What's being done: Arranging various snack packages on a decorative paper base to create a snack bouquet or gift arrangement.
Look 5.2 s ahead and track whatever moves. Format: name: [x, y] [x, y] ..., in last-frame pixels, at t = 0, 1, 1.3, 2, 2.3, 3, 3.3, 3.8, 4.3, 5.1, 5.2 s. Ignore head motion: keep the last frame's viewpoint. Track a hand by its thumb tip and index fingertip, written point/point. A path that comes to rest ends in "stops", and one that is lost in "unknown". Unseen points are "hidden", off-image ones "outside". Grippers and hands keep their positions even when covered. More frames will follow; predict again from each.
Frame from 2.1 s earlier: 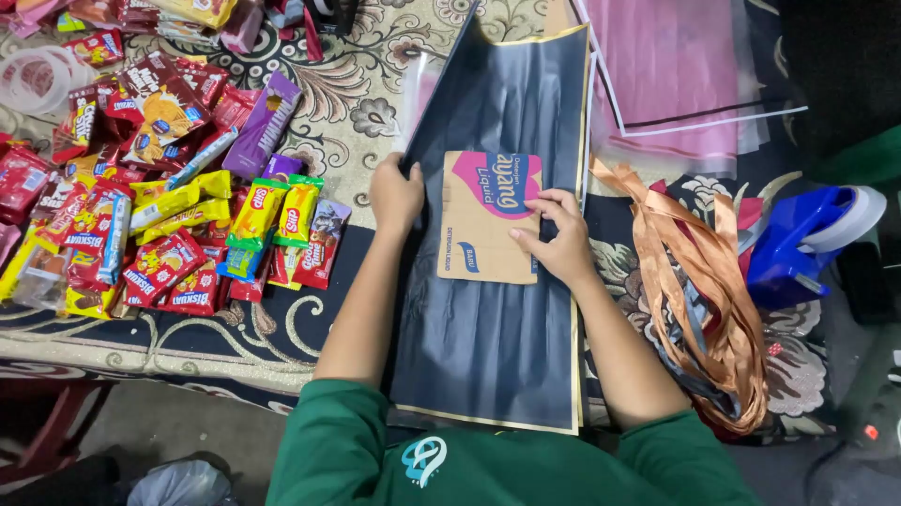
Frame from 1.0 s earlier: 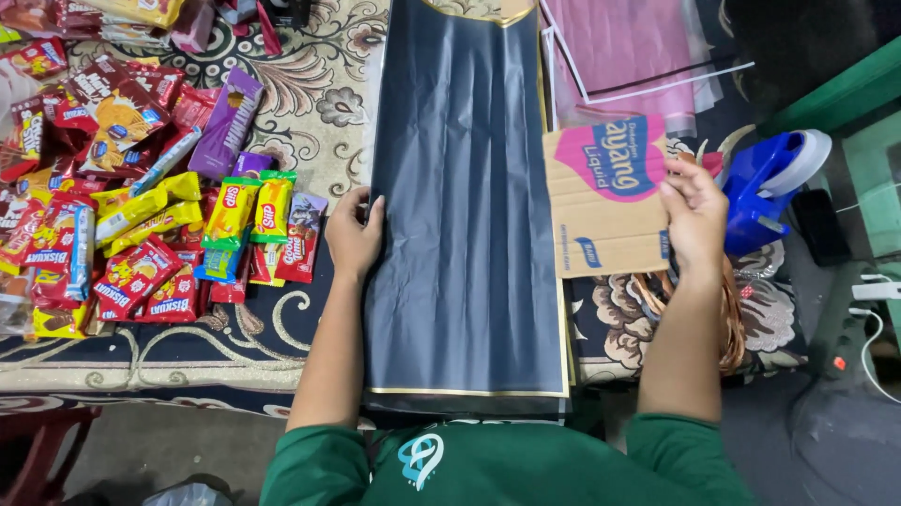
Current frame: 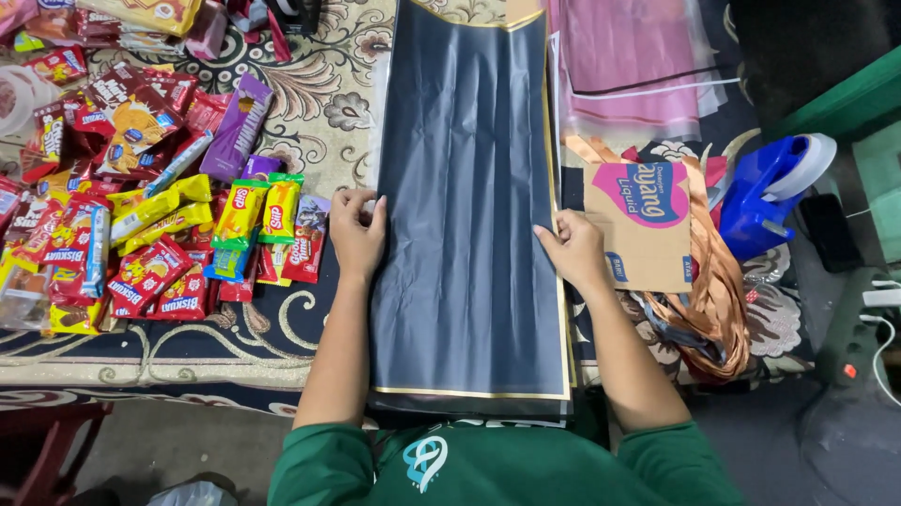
dark wrapping paper with gold border: [467, 204] [310, 146] [270, 185] [339, 230] [338, 230] [344, 231] [349, 231] [356, 232] [402, 216] [484, 143] [492, 134]
left hand: [381, 199]/[377, 196] [268, 227]/[263, 218] [318, 251]/[300, 259] [350, 322]/[340, 307] [333, 305]/[339, 299] [342, 301]/[337, 293] [345, 301]/[339, 292] [349, 299]/[340, 292] [347, 302]/[350, 299] [434, 299]/[433, 288] [447, 301]/[447, 289]
right hand: [539, 229]/[550, 223] [570, 189]/[532, 196] [591, 187]/[548, 178] [554, 194]/[558, 172] [537, 213]/[554, 163] [552, 198]/[566, 161] [551, 197]/[558, 179] [555, 204]/[557, 180] [594, 176]/[600, 157] [677, 75]/[668, 68] [695, 74]/[676, 60]

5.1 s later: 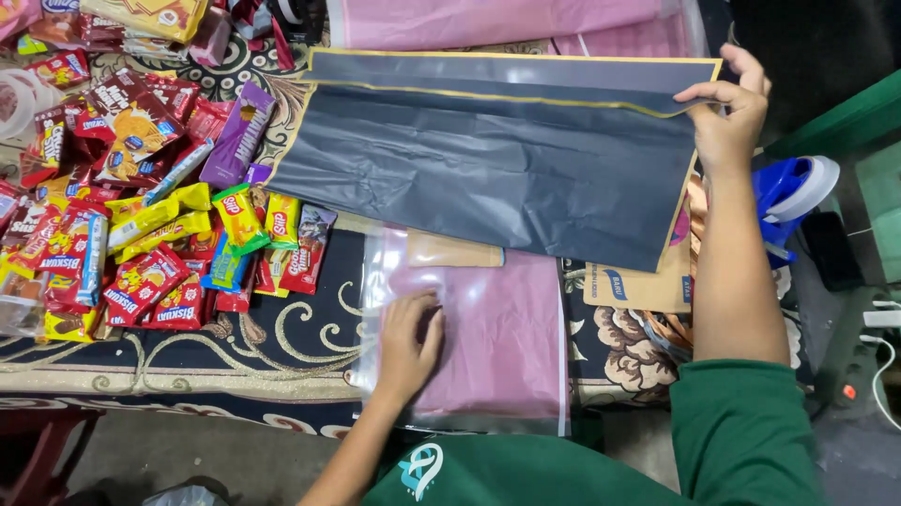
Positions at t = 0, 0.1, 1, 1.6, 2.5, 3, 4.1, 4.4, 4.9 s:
cardboard piece with pink heart logo: [641, 278] [641, 278] [641, 278] [641, 278] [679, 245] [679, 245] [849, 174] [595, 218] [490, 240]
dark wrapping paper with gold border: [493, 157] [501, 149] [451, 224] [455, 241] [457, 232] [465, 232] [490, 238] stops
left hand: [439, 316]/[439, 305] [453, 318]/[453, 306] [296, 306]/[314, 283] [212, 356]/[215, 312] [453, 297]/[445, 238] [471, 293]/[455, 245] [500, 293]/[486, 243] [505, 287]/[488, 236] [414, 227]/[410, 216]
right hand: [689, 96]/[680, 90] [707, 97]/[688, 83] [774, 368]/[736, 360] [691, 420]/[639, 370] [652, 275]/[695, 249] [653, 270]/[695, 247] [892, 231]/[885, 247] [636, 182]/[633, 168] [488, 193]/[484, 187]

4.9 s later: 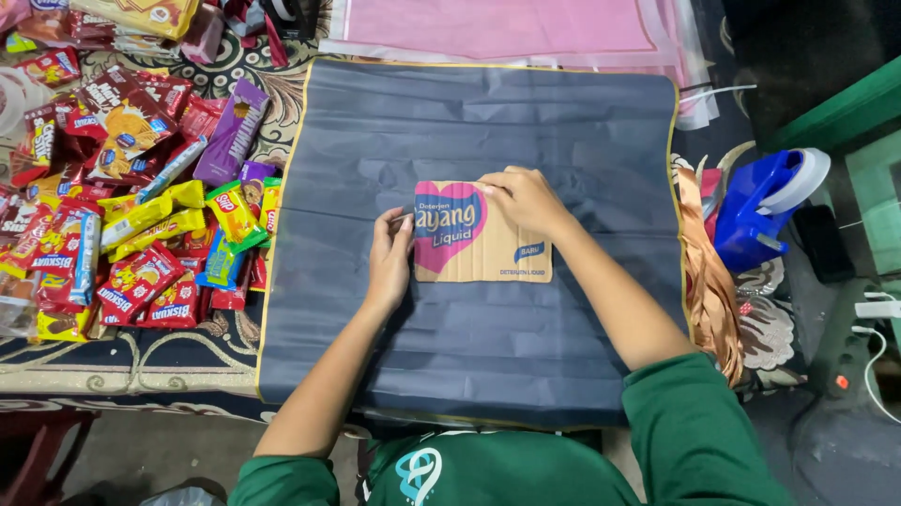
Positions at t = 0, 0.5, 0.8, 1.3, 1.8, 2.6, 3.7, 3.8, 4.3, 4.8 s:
cardboard piece with pink heart logo: [483, 232] [486, 229] [493, 225] [499, 223] stops
left hand: [407, 221]/[403, 210] [454, 261]/[439, 219] [463, 255]/[447, 214] [457, 261]/[442, 201] [458, 261]/[442, 192] [457, 265]/[439, 199] [453, 253]/[441, 198] [454, 253]/[443, 198] [431, 230]/[421, 181] [275, 198]/[287, 169]
right hand: [481, 186]/[476, 180] [531, 161]/[524, 154] [575, 176]/[576, 167] [549, 209]/[556, 178] [548, 211]/[557, 176] [546, 215]/[553, 188] [545, 225]/[553, 177] [547, 228]/[557, 175] [662, 169]/[681, 151] [541, 233]/[554, 186]

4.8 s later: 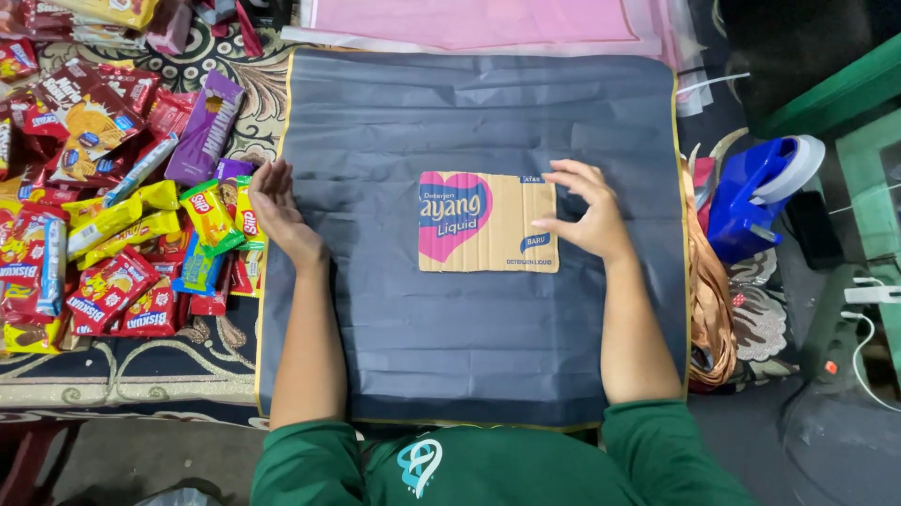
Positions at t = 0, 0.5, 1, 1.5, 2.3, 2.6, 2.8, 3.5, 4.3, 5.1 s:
left hand: [253, 197]/[265, 165] [417, 229]/[410, 202] [430, 242]/[419, 193] [429, 244]/[419, 195] [428, 241]/[419, 197] [425, 237]/[419, 196] [424, 237]/[418, 196] [348, 184]/[343, 163] [431, 247]/[423, 199] [430, 248]/[423, 198]
right hand: [532, 227]/[544, 178] [525, 263]/[523, 183] [516, 268]/[517, 182] [597, 176]/[613, 149] [532, 245]/[547, 163] [533, 246]/[546, 165] stops

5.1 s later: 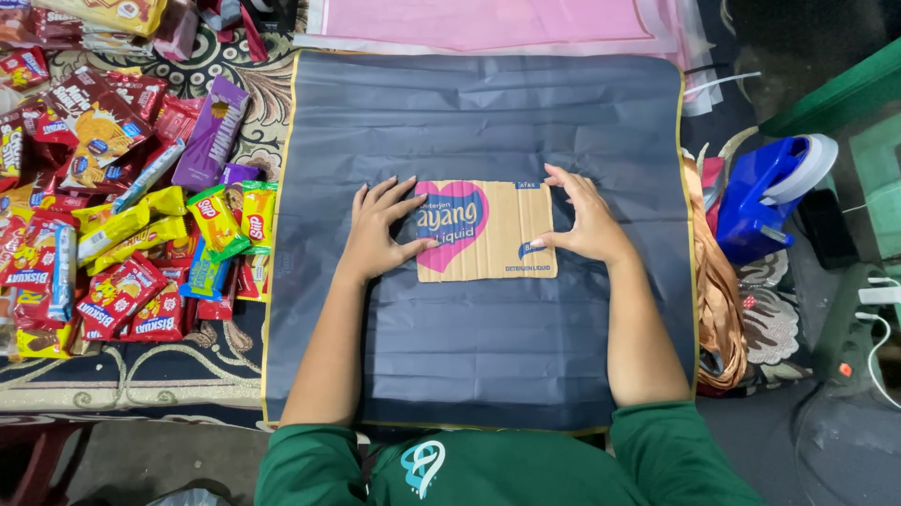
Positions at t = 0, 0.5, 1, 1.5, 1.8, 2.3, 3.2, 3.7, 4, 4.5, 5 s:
left hand: [434, 249]/[427, 199] [435, 248]/[427, 199] [435, 249]/[427, 200] [436, 249]/[427, 201] [436, 246]/[427, 200] [435, 245]/[427, 201] [468, 268]/[469, 217] stops
right hand: [534, 248]/[546, 168] [535, 247]/[546, 169] [535, 248]/[546, 170] [499, 254]/[495, 215] [494, 258]/[492, 224] [503, 248]/[498, 213] [500, 248]/[502, 207] stops

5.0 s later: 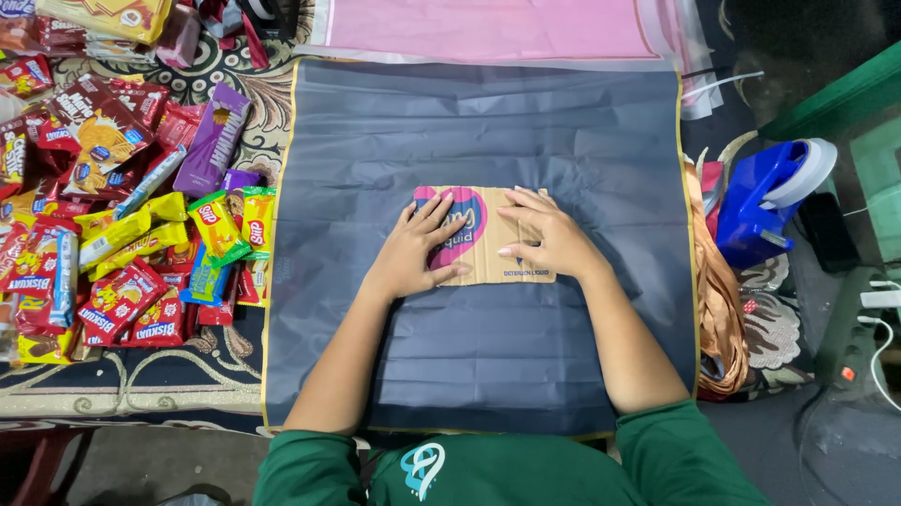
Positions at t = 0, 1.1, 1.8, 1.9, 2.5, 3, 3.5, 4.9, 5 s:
left hand: [466, 278]/[467, 220] [466, 279]/[464, 223] [462, 279]/[448, 195] [465, 269]/[445, 197] [184, 319]/[150, 312] [68, 385]/[33, 390] [48, 375]/outside outside outside
right hand: [499, 253]/[499, 211] [494, 261]/[485, 230] [463, 254]/[464, 194] [465, 250]/[465, 196] [453, 264]/[462, 202] [447, 255]/[446, 194] [191, 353]/[165, 340] [51, 362]/[52, 351] [47, 363]/[52, 351]

